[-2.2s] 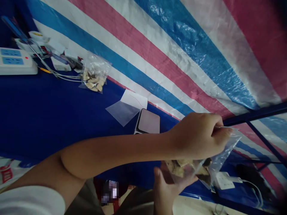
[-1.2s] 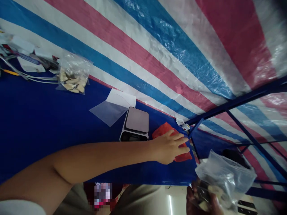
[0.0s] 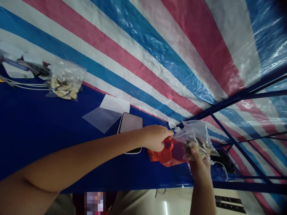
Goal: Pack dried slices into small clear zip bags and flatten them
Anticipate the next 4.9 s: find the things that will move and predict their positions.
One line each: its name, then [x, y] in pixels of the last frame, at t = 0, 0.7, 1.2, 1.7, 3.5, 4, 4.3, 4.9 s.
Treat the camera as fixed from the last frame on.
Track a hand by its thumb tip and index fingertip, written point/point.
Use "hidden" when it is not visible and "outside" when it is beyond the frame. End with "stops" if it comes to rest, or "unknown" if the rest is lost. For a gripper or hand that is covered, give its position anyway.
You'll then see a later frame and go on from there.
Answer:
red plastic bag: [167, 153] [165, 157] [164, 157] [167, 157] [173, 155] stops
clear zip bag: [196, 152] [191, 156] [185, 152] [181, 154] [213, 150] [145, 166] [75, 147] [49, 129]
clear zip bag: [196, 155] [194, 158] [188, 153] [183, 155] [218, 153] [150, 167] [121, 161] [83, 167]
left hand: [161, 144]/[170, 143] [156, 147]/[160, 150] [156, 147]/[156, 152] [160, 141]/[158, 147] [185, 152]/[188, 121] [140, 151]/[136, 141] [63, 134]/[57, 125] [59, 143]/[67, 128]

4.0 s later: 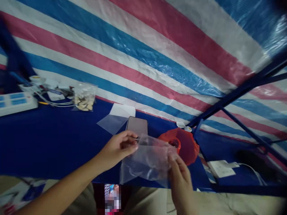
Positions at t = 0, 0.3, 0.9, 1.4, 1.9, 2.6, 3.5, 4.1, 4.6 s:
clear zip bag: [146, 160] [91, 146] [74, 132] [64, 133] [64, 133] [66, 133] [81, 146] [69, 160] [72, 161]
clear zip bag: [150, 161] [127, 157] [97, 161] [91, 150] [86, 157] [75, 170] [81, 146] [69, 160] [72, 161]
left hand: [139, 146]/[137, 138] [82, 135]/[79, 130] [80, 143]/[86, 131] [73, 146]/[78, 134] [77, 146]/[77, 132] [63, 141]/[63, 131] [56, 185]/[69, 168] [43, 189]/[58, 180] [39, 193]/[57, 183]
right hand: [169, 156]/[164, 158] [141, 155]/[140, 162] [112, 152]/[112, 161] [58, 167]/[70, 145] [88, 160]/[101, 140] [62, 185]/[56, 185] [50, 167]/[56, 150] [80, 152]/[84, 136] [82, 173]/[84, 153]

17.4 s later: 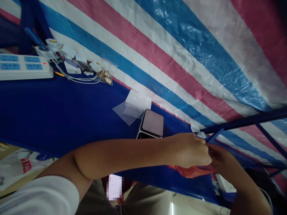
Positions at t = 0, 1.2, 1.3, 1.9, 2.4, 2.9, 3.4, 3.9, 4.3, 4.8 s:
red plastic bag: [193, 170] [190, 165] [190, 164] [225, 167] stops
clear zip bag: hidden [214, 152] [220, 153] [243, 193] [146, 151] [167, 173] [163, 171] [167, 177] [162, 169] [162, 170]
clear zip bag: hidden [216, 153] [221, 153] [250, 197] [153, 157] [172, 179] [176, 182] [180, 184] [179, 168] [200, 181]
left hand: [195, 156]/[194, 160] [198, 151]/[197, 156] [198, 148]/[197, 153] [250, 198]/[246, 171] [145, 147]/[142, 139] [165, 166]/[165, 157] [168, 179]/[173, 166] [157, 176]/[163, 161] [155, 172]/[158, 159] [153, 178]/[159, 162]
right hand: [200, 154]/[196, 146] [217, 145]/[219, 143] [228, 147]/[228, 144] unknown

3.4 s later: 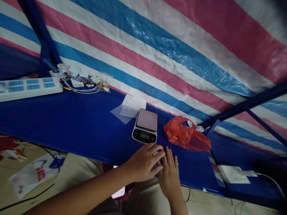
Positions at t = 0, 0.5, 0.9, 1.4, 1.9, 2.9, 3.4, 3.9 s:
clear zip bag: [160, 162] [163, 167] [159, 162] [158, 162] [158, 163] [128, 104] [131, 104] [131, 104]
clear zip bag: [166, 165] [170, 168] [176, 160] [191, 166] [191, 166] [190, 164] [165, 163] [166, 164]
left hand: [160, 166]/[165, 154] [152, 165]/[157, 152] [149, 162]/[152, 151] [148, 167]/[153, 153] [145, 178]/[154, 158] [124, 96]/[121, 92] [161, 173]/[166, 159] [160, 176]/[165, 158]
right hand: [159, 163]/[161, 150] [152, 173]/[156, 156] [179, 163]/[182, 152] [165, 167]/[169, 153] [168, 166]/[174, 153] [170, 163]/[174, 155] [165, 166]/[170, 152] [169, 164]/[174, 150]

